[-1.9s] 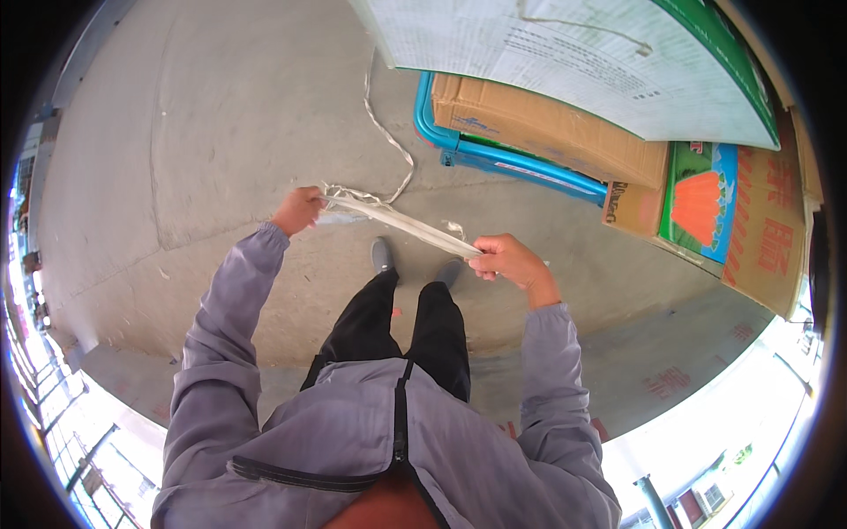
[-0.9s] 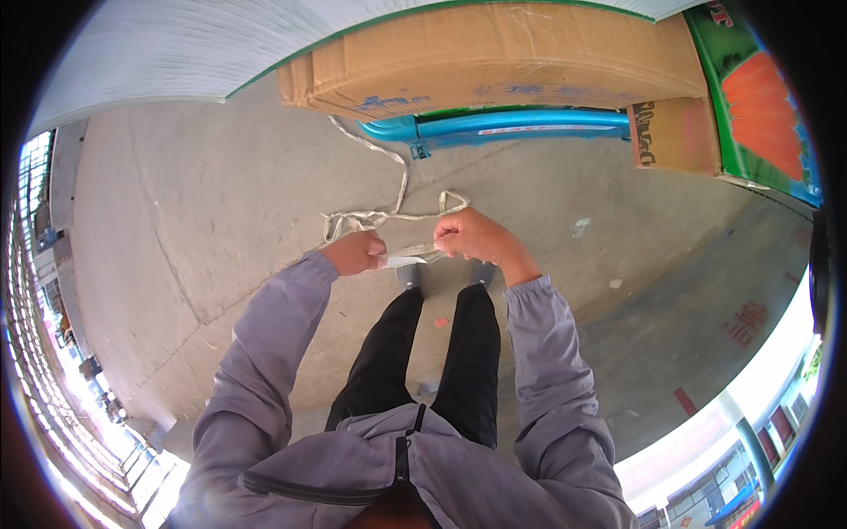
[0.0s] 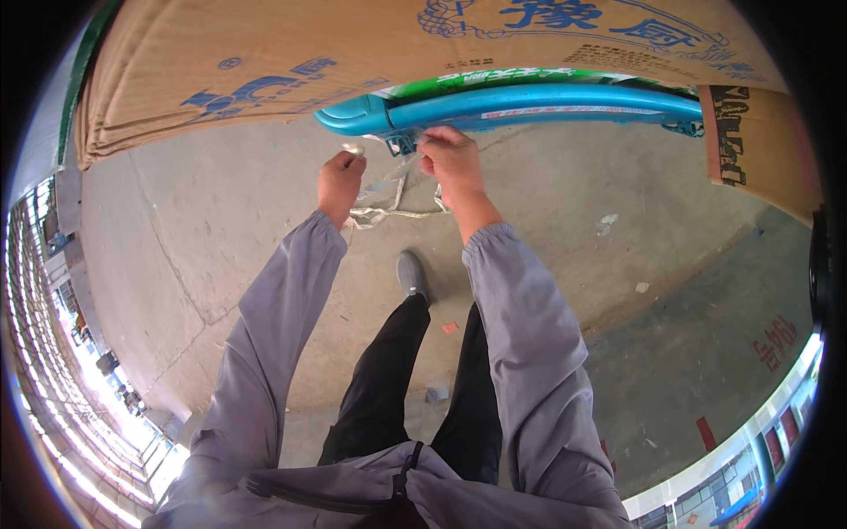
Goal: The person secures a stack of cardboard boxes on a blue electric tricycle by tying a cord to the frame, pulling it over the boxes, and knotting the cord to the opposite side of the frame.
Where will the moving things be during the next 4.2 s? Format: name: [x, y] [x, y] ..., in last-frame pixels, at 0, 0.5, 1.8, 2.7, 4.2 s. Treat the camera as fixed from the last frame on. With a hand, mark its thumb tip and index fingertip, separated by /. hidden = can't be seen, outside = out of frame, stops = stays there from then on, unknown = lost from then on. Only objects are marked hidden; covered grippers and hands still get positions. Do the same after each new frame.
left hand: [364, 159]/[365, 164] [400, 164]/[405, 158] [397, 165]/[409, 153] [364, 190]/[381, 159] [378, 168]/[387, 171]
right hand: [424, 143]/[423, 139] [412, 157]/[409, 146] [410, 165]/[415, 159] [384, 245]/[400, 251] [391, 171]/[389, 180]

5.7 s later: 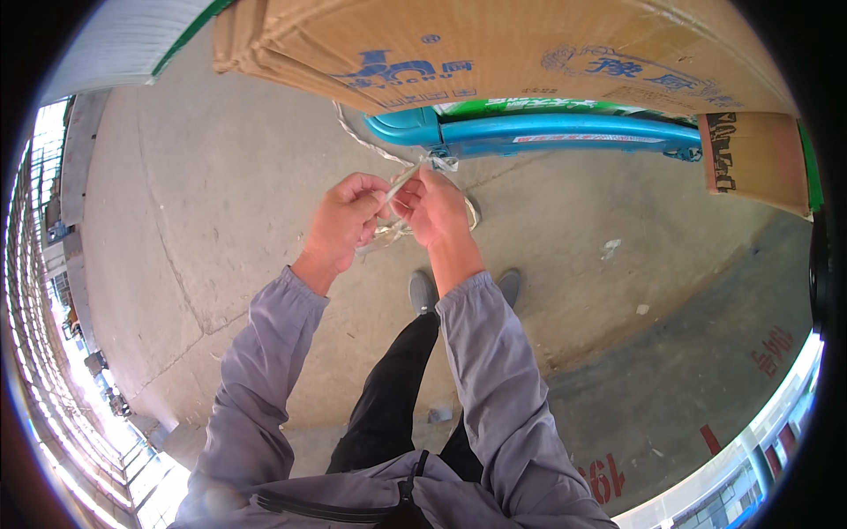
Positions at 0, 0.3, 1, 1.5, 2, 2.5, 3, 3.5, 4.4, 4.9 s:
long white fabric cord: [398, 188] [413, 185] [308, 321] hidden hidden hidden hidden hidden hidden hidden
left hand: [381, 196]/[388, 190] [394, 214]/[403, 207] [278, 437]/[288, 387] unknown
right hand: [425, 164]/[410, 172] [430, 149]/[420, 152] [345, 270]/[338, 250] unknown

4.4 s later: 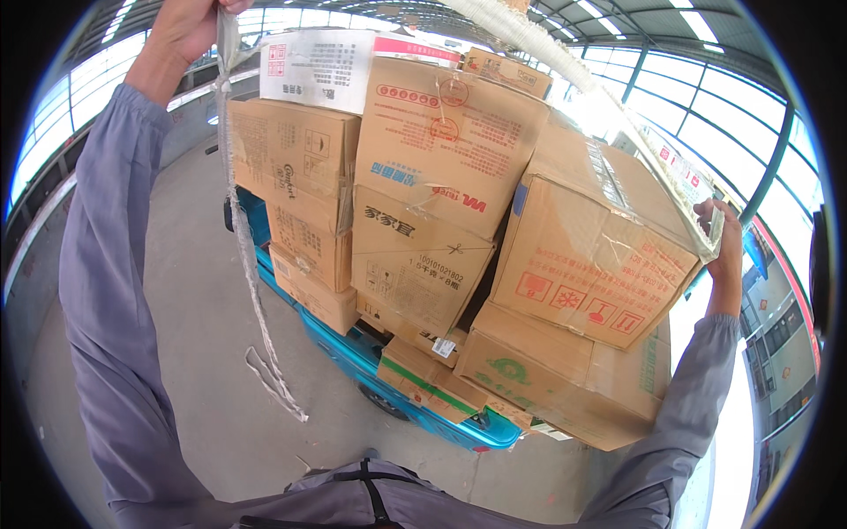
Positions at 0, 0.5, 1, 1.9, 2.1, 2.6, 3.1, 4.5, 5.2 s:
long white fabric cord: [556, 56] [500, 26] [322, 32] [295, 103] [303, 82] [330, 78] [283, 150] [342, 282] [340, 284]
left hand: outside outside [275, 44]/[284, 43] [317, 57]/[322, 59] [321, 29]/[322, 33] [349, 31]/[349, 37] [307, 119]/[313, 128] [291, 279]/[292, 278] [293, 281]/[293, 286]
right hand: [708, 203]/[702, 207] [704, 187]/[703, 195] [651, 125]/[660, 128] [246, 114]/[249, 97] [245, 92]/[241, 75] [245, 104]/[253, 96] [249, 85]/[268, 90] [280, 284]/[283, 280] [290, 292]/[290, 286]

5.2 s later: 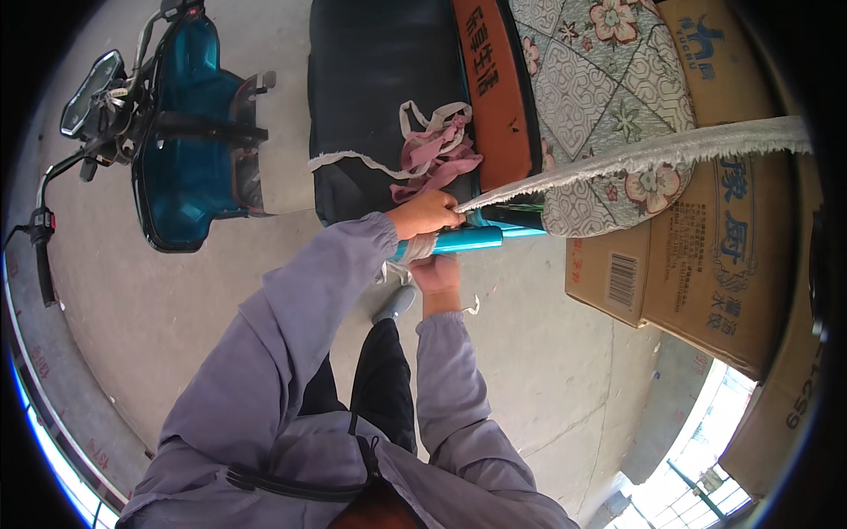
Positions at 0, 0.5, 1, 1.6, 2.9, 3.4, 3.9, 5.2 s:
long white fabric cord: [556, 177] [564, 203] [553, 182] [528, 160] [542, 253] [565, 289] [563, 409] [463, 290]
left hand: [464, 220]/[457, 221] [459, 282]/[470, 270] [457, 324]/[459, 315] [448, 349]/[450, 340] [490, 412]/[494, 408] [508, 446]/[512, 430] [597, 439]/[602, 439] [510, 416]/[494, 422]
right hand: [447, 227]/[430, 217] [486, 257]/[487, 254] [493, 269]/[485, 264] unknown

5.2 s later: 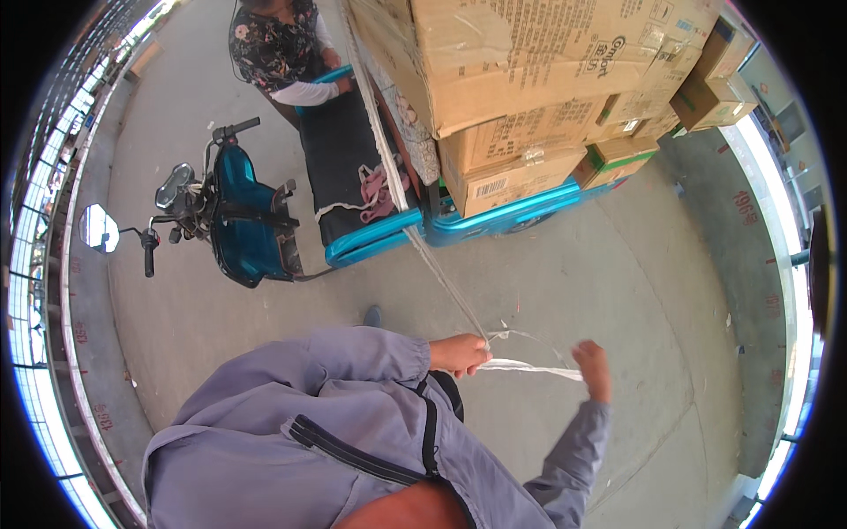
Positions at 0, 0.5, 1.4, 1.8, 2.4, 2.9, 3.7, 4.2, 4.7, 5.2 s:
long white fabric cord: [423, 251] [442, 177] [487, 128] [489, 94] [473, 59] [477, 41] [441, 62] [435, 153] [456, 198] [483, 224]
left hand: [492, 350]/[479, 361] [442, 349]/[449, 340] [425, 128]/[422, 141] [407, 83]/[424, 93] [398, 59]/[404, 64] [403, 63]/[409, 67] [398, 73]/[407, 80] [412, 207]/[421, 207] [400, 197]/[403, 193] [430, 249]/[426, 253]
right hand: [575, 352]/[577, 352] [448, 261]/[448, 262] [465, 292]/[466, 293] [449, 299]/[453, 301] [450, 307]/[451, 309] [452, 309]/[455, 311] [472, 304]/[471, 311] [405, 206]/[401, 216] [411, 242]/[405, 240] [425, 236]/[426, 232]

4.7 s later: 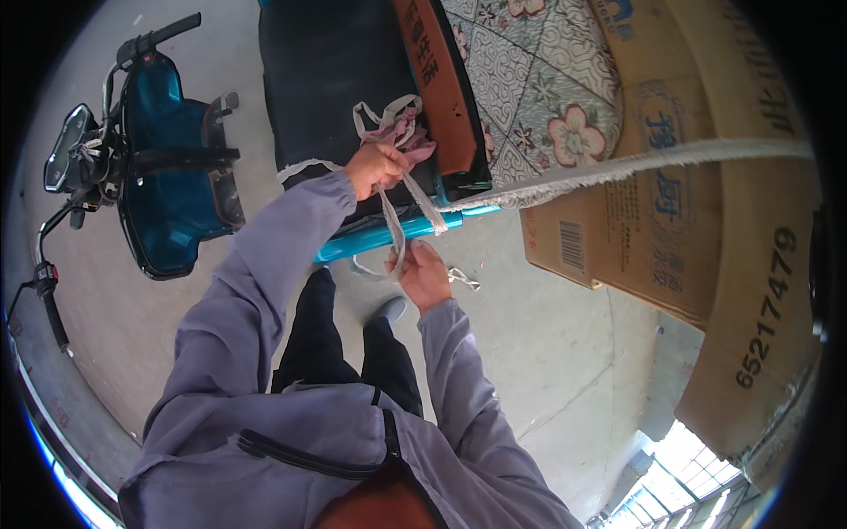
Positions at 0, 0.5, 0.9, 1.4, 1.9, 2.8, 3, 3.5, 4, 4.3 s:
long white fabric cord: [483, 200] [493, 222] [486, 212] [485, 197] [461, 259] [482, 322] [479, 305] [474, 186] [474, 194] [473, 194]
left hand: [402, 173]/[406, 168] [413, 228]/[407, 230] [390, 217]/[391, 214] [393, 161]/[395, 151] [422, 279]/[430, 271] [438, 251]/[448, 238] [432, 239]/[438, 228] [426, 205]/[433, 222] [428, 210]/[437, 224] [427, 211]/[436, 224]
right hand: [412, 244]/[403, 239] [426, 232]/[426, 224] [425, 239]/[425, 236] [466, 280]/[467, 288] [504, 343]/[502, 346] [546, 449]/[547, 446] [544, 438]/[545, 431] [476, 218]/[481, 211] [448, 212]/[449, 192] [438, 202]/[447, 186]

